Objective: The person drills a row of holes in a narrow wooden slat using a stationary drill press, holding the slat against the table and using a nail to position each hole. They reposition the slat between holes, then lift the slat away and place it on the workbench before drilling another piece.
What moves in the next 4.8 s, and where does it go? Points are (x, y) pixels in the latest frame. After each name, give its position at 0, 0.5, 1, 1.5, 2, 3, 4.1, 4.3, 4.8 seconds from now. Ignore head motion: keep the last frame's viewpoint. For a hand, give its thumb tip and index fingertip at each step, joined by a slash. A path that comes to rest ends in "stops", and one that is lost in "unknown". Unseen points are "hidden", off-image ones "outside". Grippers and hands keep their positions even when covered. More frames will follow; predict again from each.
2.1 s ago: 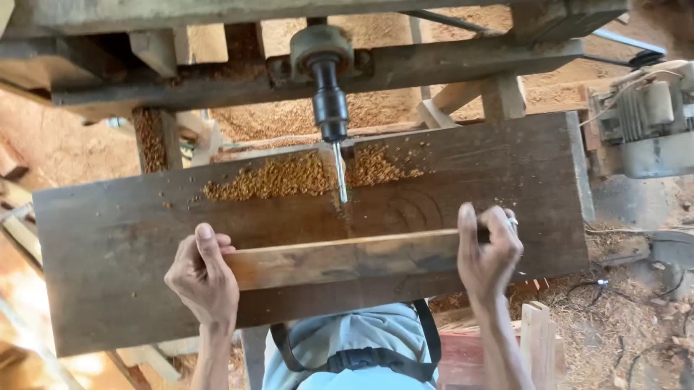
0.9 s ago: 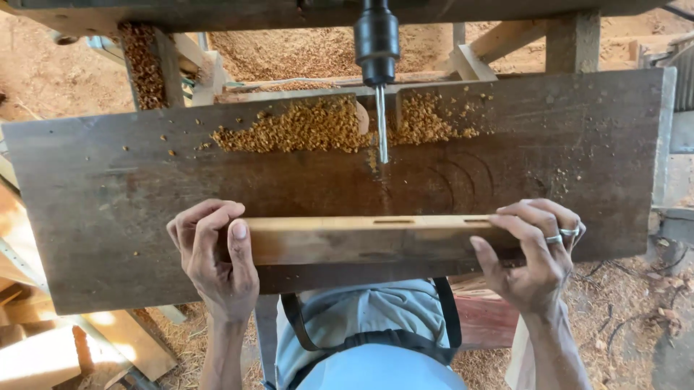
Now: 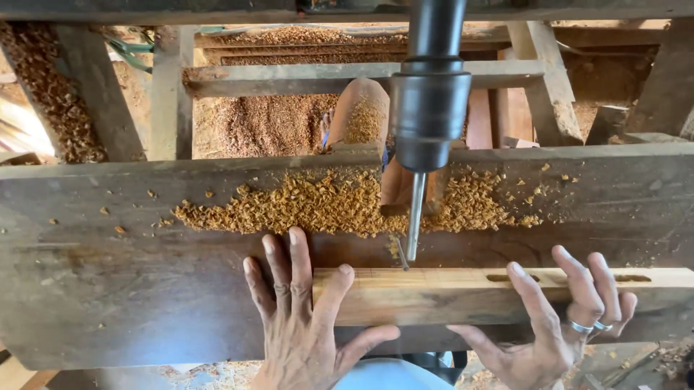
narrow wooden slat with slots: (504, 296) (514, 286) (512, 281) (509, 276) (512, 271) (508, 259) (511, 259) (511, 260) (515, 255)
left hand: (393, 336)/(346, 263) (395, 324)/(347, 262) (396, 322)/(351, 260) (398, 322)/(353, 260) (398, 318)/(357, 257) (398, 314)/(354, 247) (398, 314)/(355, 244) (396, 311)/(355, 244) (394, 306)/(357, 238)
right hand: (449, 325)/(511, 270) (432, 317)/(495, 257) (425, 317)/(486, 256) (424, 311)/(481, 254) (428, 308)/(482, 251) (432, 298)/(484, 243) (430, 298)/(485, 241) (429, 298)/(485, 238) (432, 293)/(487, 236)

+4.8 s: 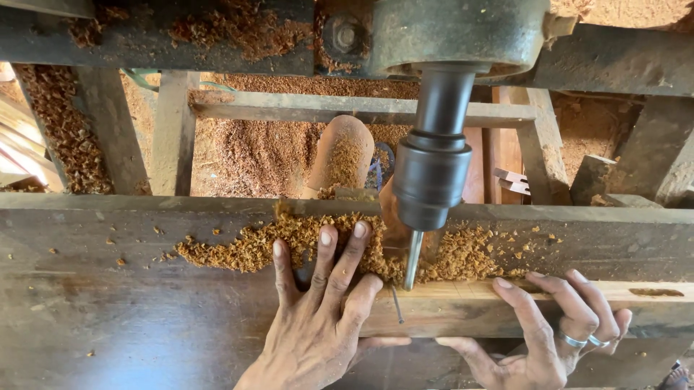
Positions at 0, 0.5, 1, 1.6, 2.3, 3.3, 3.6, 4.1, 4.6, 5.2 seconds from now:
narrow wooden slat with slots: (528, 309) (518, 342) (514, 335) (513, 331) (507, 320) (510, 316) (508, 312) (512, 329) (504, 343) (504, 331)
left hand: (403, 343)/(372, 277) (400, 370)/(362, 310) (399, 367)/(362, 302) (398, 363)/(362, 299) (396, 356)/(365, 291) (399, 350)/(365, 288) (398, 348)/(362, 285) (395, 348)/(360, 288) (388, 373)/(354, 306) (390, 365)/(356, 299)
right hand: (445, 339)/(500, 286) (432, 368)/(486, 317) (431, 365)/(486, 314) (433, 360)/(487, 310) (433, 351)/(483, 302) (435, 347)/(487, 298) (436, 343)/(489, 296) (428, 350)/(487, 296) (424, 375)/(477, 323) (426, 360)/(474, 311)

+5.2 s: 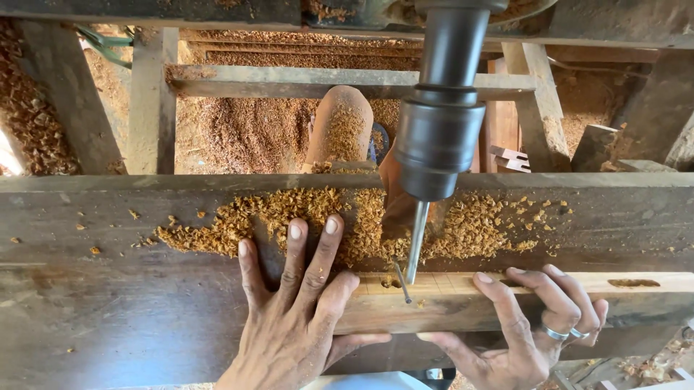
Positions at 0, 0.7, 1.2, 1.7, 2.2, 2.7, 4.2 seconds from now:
narrow wooden slat with slots: (507, 301) (503, 288) (503, 284) (507, 279) (504, 276) (509, 293) (512, 322)
left hand: (385, 343)/(347, 274) (384, 334)/(345, 266) (384, 330)/(347, 263) (387, 326)/(347, 263) (386, 321)/(346, 264) (382, 328)/(341, 261) (322, 275)/(330, 272)
right hand: (424, 335)/(474, 282) (427, 327)/(478, 273) (430, 324)/(480, 268) (434, 320)/(479, 265) (434, 315)/(479, 264) (420, 326)/(479, 266) (415, 335)/(481, 278)

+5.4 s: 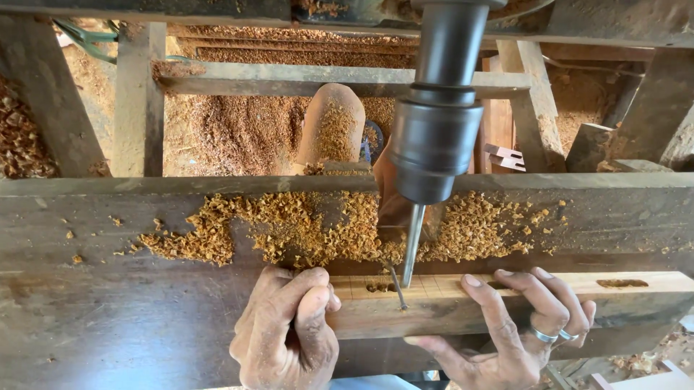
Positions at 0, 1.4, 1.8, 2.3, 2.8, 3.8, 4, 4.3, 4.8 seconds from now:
narrow wooden slat with slots: (494, 304) (483, 282) (486, 288) (481, 322) (478, 316) (474, 297) (470, 294) (469, 288) (470, 286)
left hand: (323, 281)/(316, 268) (319, 259)/(310, 249) (311, 268)/(302, 254) (301, 271)/(300, 267) (291, 282)/(293, 277) (295, 270)/(293, 262) (287, 271)/(287, 262) stops
right hand: (408, 341)/(461, 283) (414, 329)/(464, 272) (411, 335)/(468, 276) (395, 342)/(453, 284) (390, 350)/(451, 294) (392, 338)/(449, 280) (393, 334)/(448, 277) (395, 335)/(448, 275) (400, 335)/(451, 276)

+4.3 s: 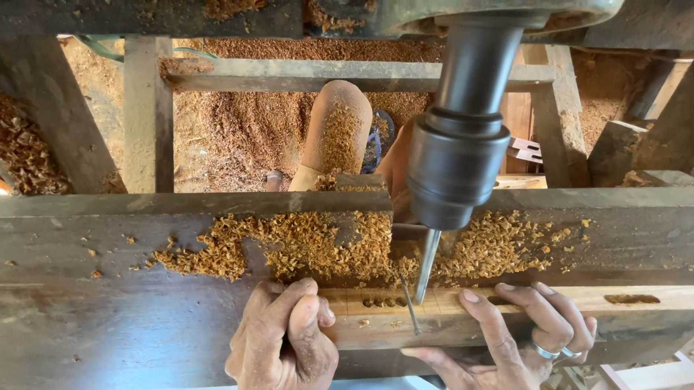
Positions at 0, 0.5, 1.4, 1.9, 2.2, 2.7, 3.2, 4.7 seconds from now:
narrow wooden slat with slots: (497, 316) (497, 313) (501, 325) (500, 363) (504, 352) (503, 336) (500, 331) (503, 330)
left hand: (304, 291)/(303, 280) (304, 292)/(301, 277) (297, 292)/(302, 285) (299, 305)/(307, 300) (307, 308)/(309, 298) (312, 294)/(314, 284) (312, 294)/(310, 284) (315, 288)/(312, 281)
right hand: (413, 355)/(471, 295) (417, 352)/(473, 294) (407, 348)/(470, 298) (404, 375)/(468, 319) (410, 379)/(473, 321) (410, 368)/(471, 310) (413, 364)/(470, 304) (411, 361)/(472, 303)

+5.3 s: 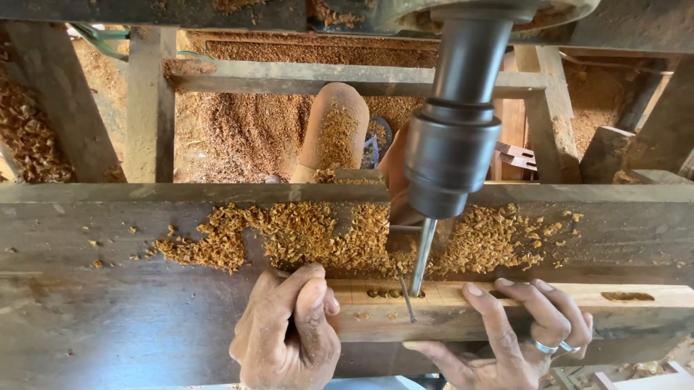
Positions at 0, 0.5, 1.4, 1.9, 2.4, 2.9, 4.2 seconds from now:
narrow wooden slat with slots: (497, 311) (494, 309) (495, 302) (495, 300) (496, 297) (497, 293) (495, 316)
left hand: (315, 274)/(312, 265) (314, 274)/(309, 263) (314, 270)/(310, 259) (309, 268)/(307, 257) (315, 264)/(310, 253) (314, 261)/(309, 248) (305, 279)/(305, 271)
right hand: (409, 349)/(469, 291) (411, 345)/(470, 287) (413, 342)/(469, 283) (413, 340)/(472, 281) (412, 338)/(470, 279) (413, 337)/(470, 276) (407, 353)/(464, 294)

